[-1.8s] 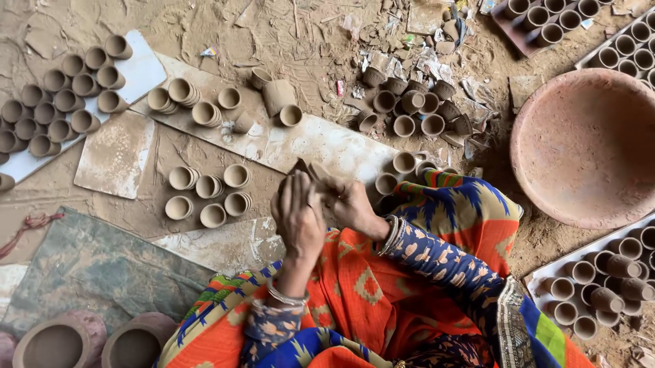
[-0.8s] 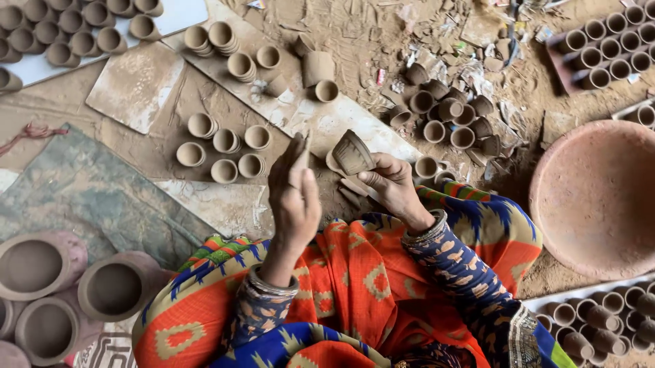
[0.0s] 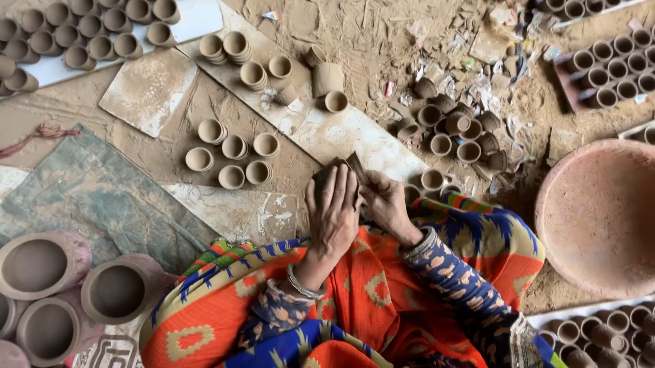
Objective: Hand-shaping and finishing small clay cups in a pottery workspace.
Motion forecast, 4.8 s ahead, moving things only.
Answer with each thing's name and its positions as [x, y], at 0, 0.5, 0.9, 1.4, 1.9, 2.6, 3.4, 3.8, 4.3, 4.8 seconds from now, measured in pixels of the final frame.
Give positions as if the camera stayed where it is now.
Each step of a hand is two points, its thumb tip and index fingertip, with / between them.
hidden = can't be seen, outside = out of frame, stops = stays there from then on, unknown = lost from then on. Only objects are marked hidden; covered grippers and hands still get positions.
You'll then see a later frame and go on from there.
worn piece of sandpaper: [331, 170] [328, 156] [333, 156] [328, 150] [338, 153] [331, 155] [331, 157] [335, 170] [301, 174] hidden
left hand: [356, 187]/[344, 162] [340, 171]/[335, 153] [349, 179]/[340, 151] [342, 171]/[344, 146] [348, 178]/[344, 149] [345, 172]/[337, 143] [336, 170]/[331, 139] [345, 170]/[338, 140] [277, 150]/[287, 120] [345, 159]/[338, 127]
right hand: [357, 184]/[356, 177] [356, 184]/[354, 175] [355, 184]/[351, 172] [348, 194]/[345, 185] [350, 192]/[346, 181] [348, 197]/[344, 187] [345, 200]/[341, 189] [344, 200]/[342, 192] [358, 196]/[353, 186] [350, 210]/[341, 204]

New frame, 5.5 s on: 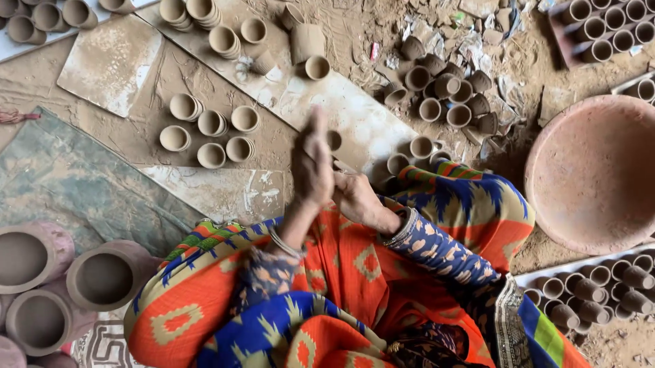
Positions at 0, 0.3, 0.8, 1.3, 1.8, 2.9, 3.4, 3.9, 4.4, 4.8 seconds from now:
small ribbed clay cup: hidden hidden [319, 183] [326, 187] hidden hidden hidden [350, 184] [361, 179] [365, 174]
left hand: [329, 149]/[322, 114] [321, 146]/[313, 109] [313, 143]/[313, 111] [306, 139]/[298, 110] [331, 152]/[324, 122] [338, 154]/[338, 120] [330, 146]/[331, 114] [289, 125]/[286, 96] [334, 157]/[333, 118] [360, 155]/[358, 127]
right hand: [331, 196]/[324, 192] [329, 197]/[326, 193] [322, 199]/[317, 186] [338, 164]/[340, 180] [346, 156]/[343, 176] [340, 161]/[337, 178] [336, 162]/[335, 181] [360, 149]/[353, 167] [367, 148]/[360, 169] [360, 156]/[355, 173]

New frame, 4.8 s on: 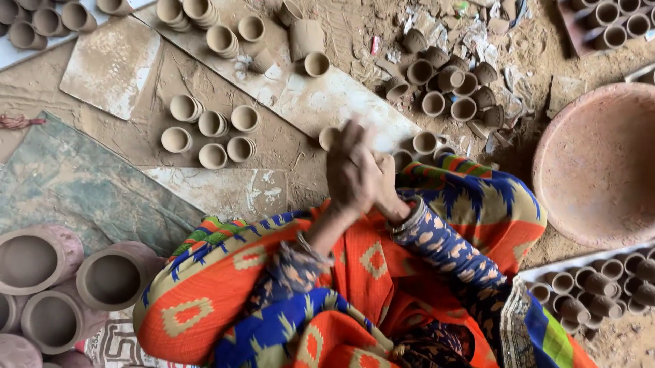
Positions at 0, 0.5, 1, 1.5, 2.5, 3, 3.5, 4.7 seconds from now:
small ribbed clay cup: [367, 166] [372, 159] [359, 172] [335, 137] [345, 158] [379, 157] hidden hidden
worn piece of sandpaper: hidden [303, 147] [307, 149] [310, 151] [335, 172] [291, 139] [372, 169] hidden
left hand: [361, 148]/[358, 119] [276, 125]/[284, 93] [348, 143]/[348, 108] [284, 128]/[304, 105] [311, 139]/[329, 114] [298, 192]/[294, 110] [411, 213]/[438, 194] [385, 166]/[391, 135]
right hand: [362, 148]/[358, 166] [376, 126]/[379, 141] [365, 139]/[349, 144] [362, 126]/[343, 123] [348, 146]/[351, 136] [379, 117]/[351, 146] [391, 171]/[369, 151] [374, 176]/[356, 157]

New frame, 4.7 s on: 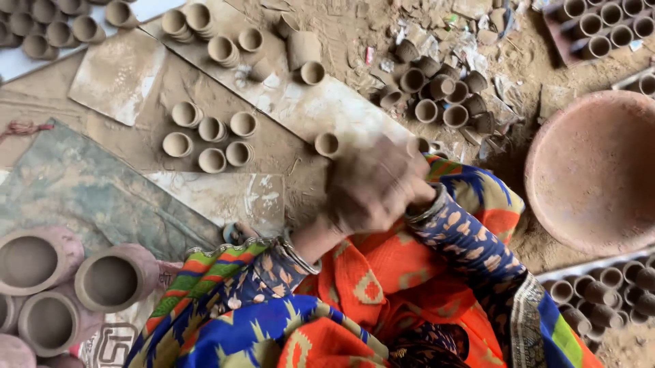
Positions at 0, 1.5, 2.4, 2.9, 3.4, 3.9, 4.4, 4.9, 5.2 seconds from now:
small ribbed clay cup: hidden hidden [351, 170] [376, 164] [374, 157] [373, 150] [371, 143] [364, 152] [360, 157]
worn piece of sandpaper: hidden [340, 187] [343, 147] [295, 138] [369, 209] [359, 180] [267, 123] [314, 163] [328, 164]
left hand: [384, 165]/[389, 137] [353, 130]/[353, 101] [336, 126]/[352, 122] [294, 107]/[300, 89] [389, 214]/[400, 183] [430, 199]/[427, 157] [279, 124]/[265, 77] [396, 156]/[396, 113] [393, 186]/[406, 153]
right hand: [374, 175]/[357, 157] [372, 138]/[406, 137] [355, 167]/[353, 173] [385, 132]/[358, 145] [359, 157]/[350, 161] [356, 162]/[343, 164] [379, 128]/[351, 136] [398, 136]/[378, 121] [380, 148]/[368, 144]

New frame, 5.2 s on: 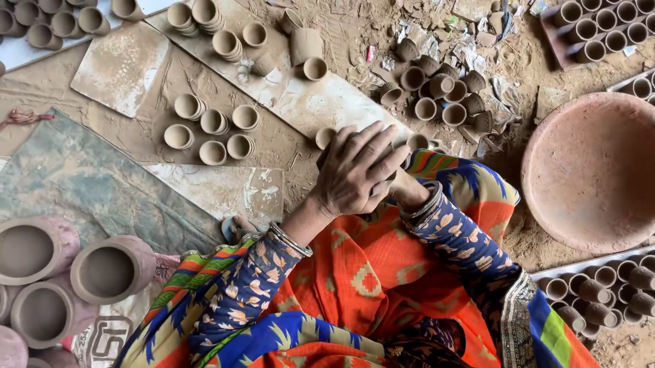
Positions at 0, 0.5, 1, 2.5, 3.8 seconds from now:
small ribbed clay cup: [358, 152] [351, 160] hidden [401, 130] [391, 126]
worn piece of sandpaper: [327, 155] [345, 152] [356, 167] [359, 117] [360, 121]
left hand: [391, 178]/[405, 145] [342, 121]/[353, 111] [350, 137]/[360, 120] [359, 249]/[383, 225] [255, 96]/[249, 70]
right hand: [376, 144]/[365, 140] [353, 157]/[353, 148] [356, 162]/[352, 157] [426, 100]/[395, 112] [414, 99]/[381, 115]

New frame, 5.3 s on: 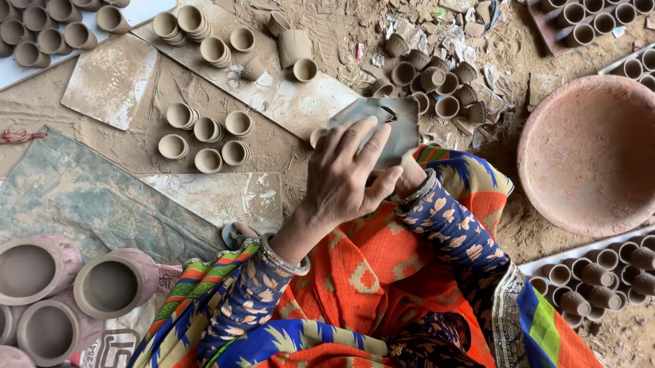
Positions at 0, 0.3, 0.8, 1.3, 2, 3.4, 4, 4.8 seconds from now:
worn piece of sandpaper: [381, 128] [374, 140] [372, 137] [383, 129] [346, 163] [346, 179] hidden hidden
left hand: [399, 167]/[383, 126] [317, 221]/[317, 180] [369, 222]/[384, 208] unknown
right hand: [397, 144]/[379, 134] [399, 141]/[379, 131] [400, 158]/[385, 152] [381, 172]/[371, 167] [356, 151]/[351, 150] [348, 167]/[347, 163] [343, 170]/[337, 163] [340, 171]/[336, 159]

